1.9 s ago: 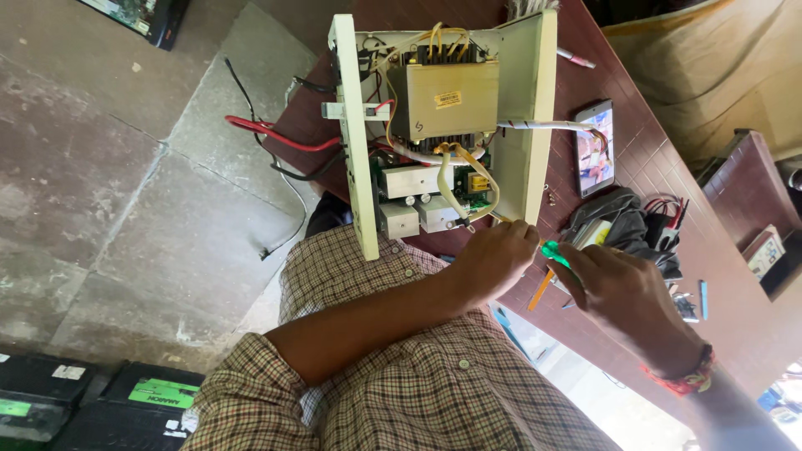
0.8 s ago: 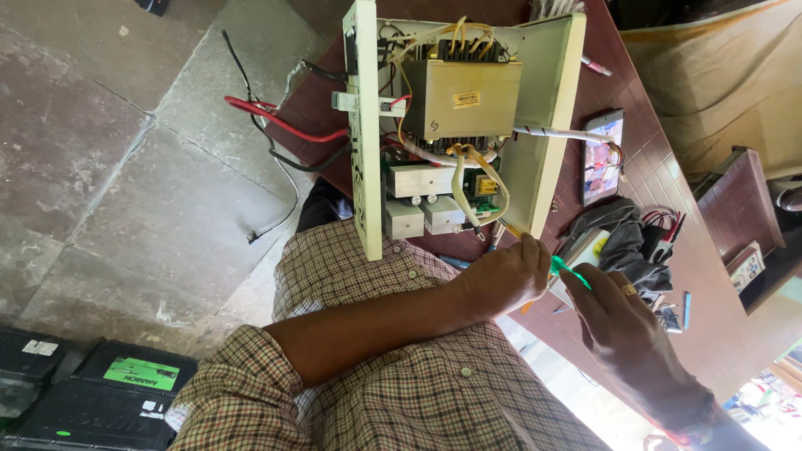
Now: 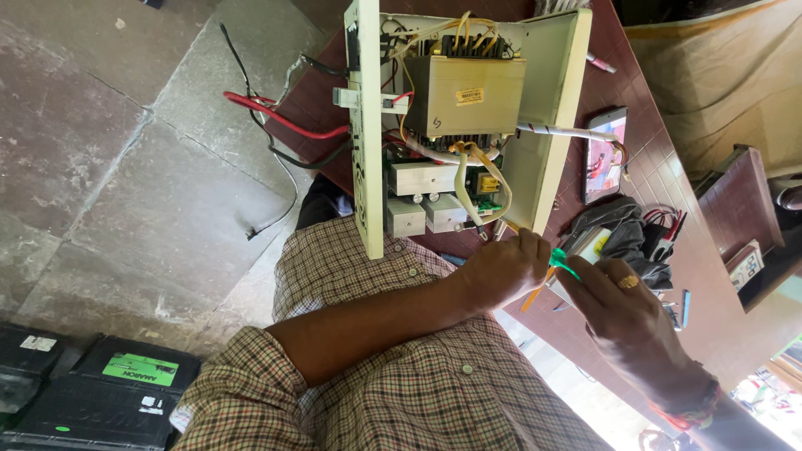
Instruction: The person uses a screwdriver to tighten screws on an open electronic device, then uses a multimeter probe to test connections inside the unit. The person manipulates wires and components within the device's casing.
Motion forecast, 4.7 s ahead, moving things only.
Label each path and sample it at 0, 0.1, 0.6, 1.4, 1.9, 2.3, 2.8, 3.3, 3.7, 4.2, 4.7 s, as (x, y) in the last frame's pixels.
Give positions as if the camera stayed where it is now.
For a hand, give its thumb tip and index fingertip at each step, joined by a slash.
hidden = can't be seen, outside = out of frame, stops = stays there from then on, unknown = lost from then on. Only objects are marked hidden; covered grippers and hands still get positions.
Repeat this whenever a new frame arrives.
green-handled screwdriver: (553, 256) (554, 256) (554, 253) (551, 253) (550, 256) (552, 257) (484, 304) (429, 284) (426, 277) (425, 276) (419, 277)
left hand: (534, 254)/(526, 238) (531, 253)/(529, 237) (529, 250)/(529, 231) (527, 252)/(521, 242) (526, 249)/(524, 234) (531, 255)/(527, 241) (459, 312)/(464, 276) (416, 280)/(417, 252) (411, 273)/(416, 247) stops
right hand: (593, 299)/(566, 265) (594, 294)/(567, 257) (566, 271)/(573, 259) (570, 286)/(561, 251) (552, 267)/(551, 249) (553, 267)/(555, 255) (518, 354)/(520, 338) (467, 337)/(445, 309) (455, 327)/(438, 301) (450, 324)/(433, 300) (434, 330)/(423, 304)

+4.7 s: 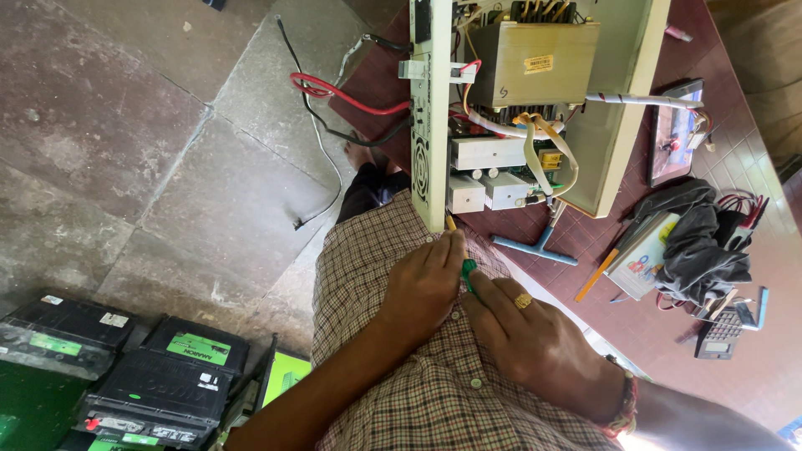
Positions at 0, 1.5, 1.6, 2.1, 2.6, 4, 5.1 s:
green-handled screwdriver: (466, 264) (456, 251) (454, 253) (453, 254) (550, 212) (494, 156) (490, 158)
left hand: (456, 262)/(457, 233) (458, 254)/(453, 238) (457, 255)/(451, 234) (453, 259)/(453, 243) (519, 193)/(522, 185) (465, 147)/(480, 138) (464, 154)/(485, 137)
right hand: (484, 318)/(473, 290) (465, 294)/(461, 261) (467, 299)/(461, 264) (472, 304)/(460, 273) (591, 256)/(624, 230) (511, 189)/(535, 166) (541, 202)/(554, 166)

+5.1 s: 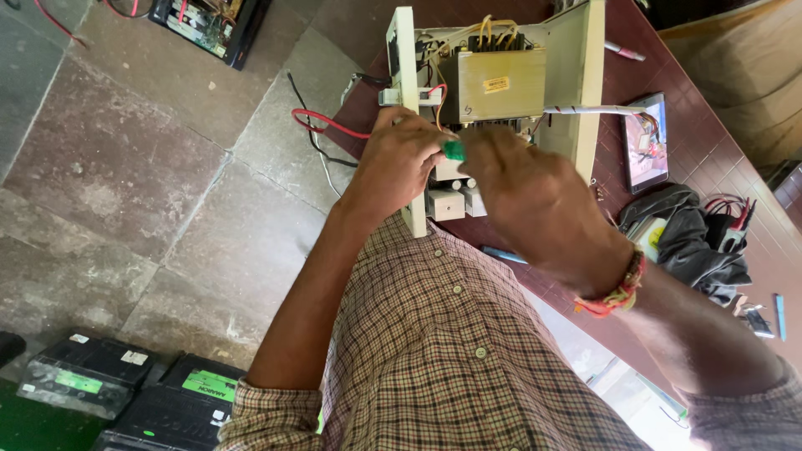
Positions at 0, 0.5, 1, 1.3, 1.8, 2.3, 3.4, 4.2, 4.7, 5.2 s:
green-handled screwdriver: (449, 149) (444, 149) (448, 147) (448, 146) (446, 150) (448, 155) outside (575, 242) (567, 268) (567, 268)
left hand: (438, 157)/(451, 139) (440, 157)/(450, 142) (448, 157)/(450, 140) (450, 158)/(452, 147) (445, 155)/(448, 149) (441, 158)/(450, 147) (404, 180)/(398, 161) (417, 232)/(415, 219) (418, 233)/(411, 219) (399, 220)/(396, 208)
right hand: (483, 171)/(483, 137) (459, 164)/(495, 156) (463, 172)/(513, 160) (465, 161)/(495, 149) (484, 160)/(495, 150) (481, 161)/(487, 161) (767, 233)/(773, 220) (574, 279)/(586, 275) (577, 194)/(575, 184) (565, 199)/(572, 191)

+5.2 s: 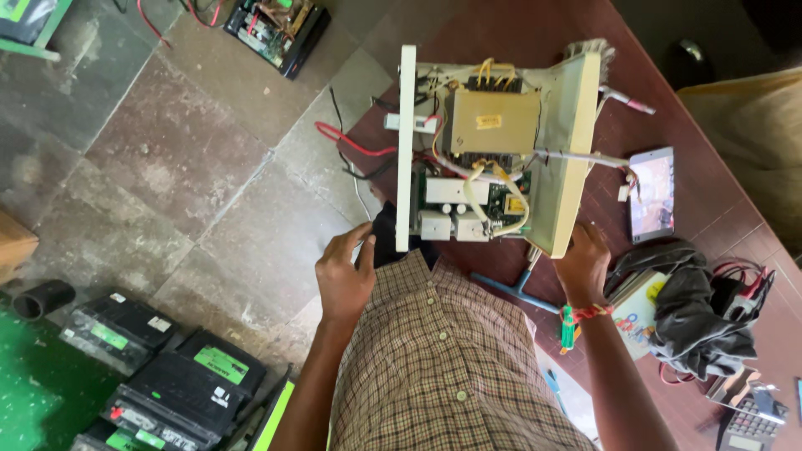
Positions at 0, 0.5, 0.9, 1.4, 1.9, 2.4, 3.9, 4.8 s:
left hand: (370, 235)/(368, 223) (364, 203)/(360, 189) (359, 206)/(358, 191) (352, 209)/(352, 196) (351, 210)/(352, 197) (407, 232)/(406, 222) (419, 186)/(404, 193) (413, 187)/(402, 195)
right hand: (557, 235)/(566, 228) (569, 261)/(572, 257) (591, 237)/(594, 233) (583, 226)/(580, 219) (580, 231)/(578, 221) (597, 237)/(589, 230) (469, 277)/(468, 269) (470, 280)/(470, 272)

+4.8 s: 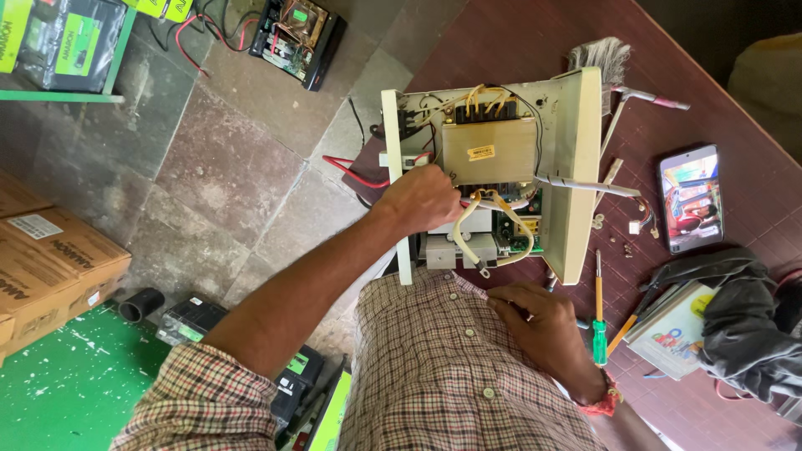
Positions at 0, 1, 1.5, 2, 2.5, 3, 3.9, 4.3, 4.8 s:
left hand: (434, 200)/(423, 211) (440, 202)/(433, 206) (400, 229)/(417, 212) (444, 296)/(448, 272) (440, 286)/(448, 269) (435, 270)/(438, 256) (420, 198)/(411, 204) (423, 201)/(407, 206) (416, 196)/(412, 201)
right hand: (494, 303)/(493, 294) (493, 298)/(493, 287) (494, 299)/(494, 277) (464, 285)/(459, 252) (460, 284)/(458, 262) (486, 266)/(495, 258) (495, 249)/(498, 241) (492, 257)/(493, 250) (491, 260)/(494, 253)

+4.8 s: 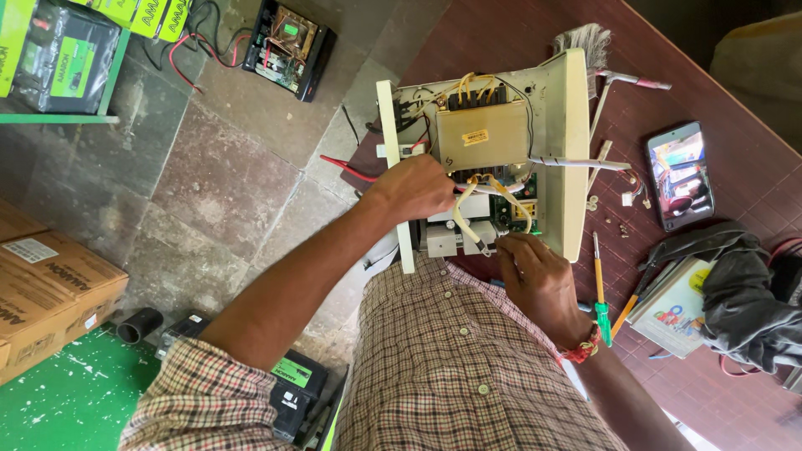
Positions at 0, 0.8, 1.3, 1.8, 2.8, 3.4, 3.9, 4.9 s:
left hand: (423, 194)/(419, 199) (439, 202)/(430, 205) (431, 194)/(437, 195) (430, 198)/(428, 203) (422, 198)/(419, 200) (419, 198)/(416, 203) (419, 197)/(418, 200) (432, 198)/(424, 202)
right hand: (500, 250)/(503, 243) (527, 251)/(525, 244) (534, 254)/(531, 246) (539, 254)/(537, 246) (547, 254)/(548, 248) stops

